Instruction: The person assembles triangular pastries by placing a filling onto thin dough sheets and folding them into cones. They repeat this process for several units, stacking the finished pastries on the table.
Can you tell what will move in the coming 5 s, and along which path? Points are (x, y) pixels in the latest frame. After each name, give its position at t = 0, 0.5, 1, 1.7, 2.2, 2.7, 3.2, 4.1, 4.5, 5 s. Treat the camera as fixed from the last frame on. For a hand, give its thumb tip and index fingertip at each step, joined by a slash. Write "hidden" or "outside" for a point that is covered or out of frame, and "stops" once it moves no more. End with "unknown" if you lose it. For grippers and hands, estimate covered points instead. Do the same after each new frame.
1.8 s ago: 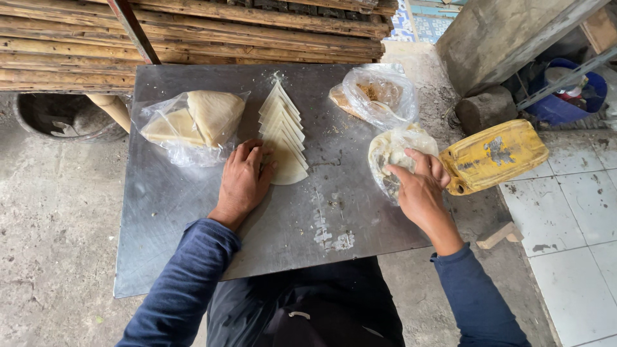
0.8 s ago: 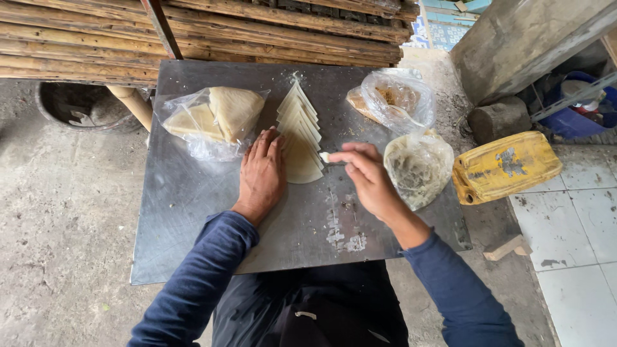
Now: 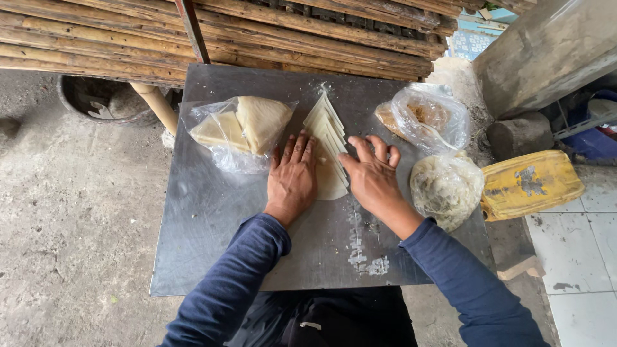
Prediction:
right hand: (354, 166)/(341, 156) (353, 175)/(329, 161) (351, 157)/(334, 145) (352, 165)/(322, 144) (345, 133)/(326, 120) (340, 151)/(327, 141) (345, 136)/(338, 133) (341, 129)/(324, 128) (338, 144)/(331, 122) (336, 127)/(322, 117)

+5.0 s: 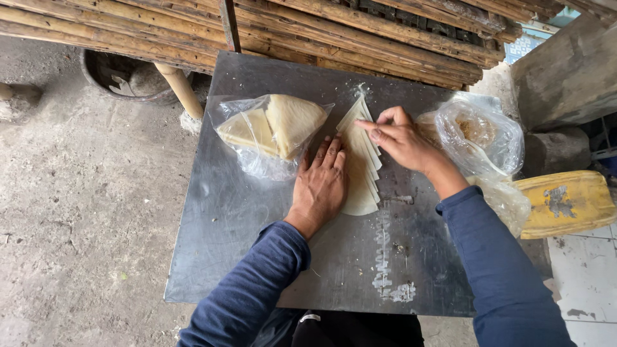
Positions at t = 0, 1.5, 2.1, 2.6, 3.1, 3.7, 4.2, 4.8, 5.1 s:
right hand: (371, 135)/(356, 122) (366, 154)/(355, 133) (364, 158)/(355, 135) (368, 145)/(354, 130) (376, 105)/(365, 131) (385, 97)/(364, 101) (372, 123)/(357, 107) (482, 191)/(453, 178) (493, 234)/(470, 204)

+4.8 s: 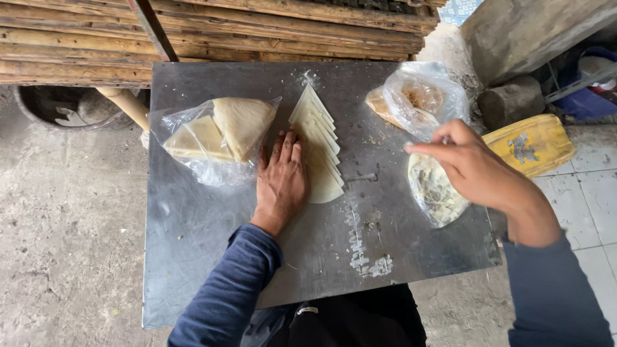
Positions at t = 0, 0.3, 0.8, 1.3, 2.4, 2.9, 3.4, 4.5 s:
clear plastic bag of white paste: (439, 186) (439, 186) (439, 186) (439, 186) (439, 186) (439, 186) (439, 186) (461, 181)
left hand: (304, 159)/(296, 137) (304, 158)/(296, 138) (304, 159)/(299, 138) (302, 162)/(295, 137) (300, 162)/(293, 139) (303, 157)/(293, 134) (304, 160)/(298, 140) (426, 198)/(410, 194)
right hand: (438, 161)/(408, 152) (458, 200)/(432, 175) (461, 185)/(443, 181) (343, 122)/(309, 105) (339, 97)/(316, 80) (403, 166)/(383, 147) (477, 237)/(459, 214) (517, 226)/(465, 198)

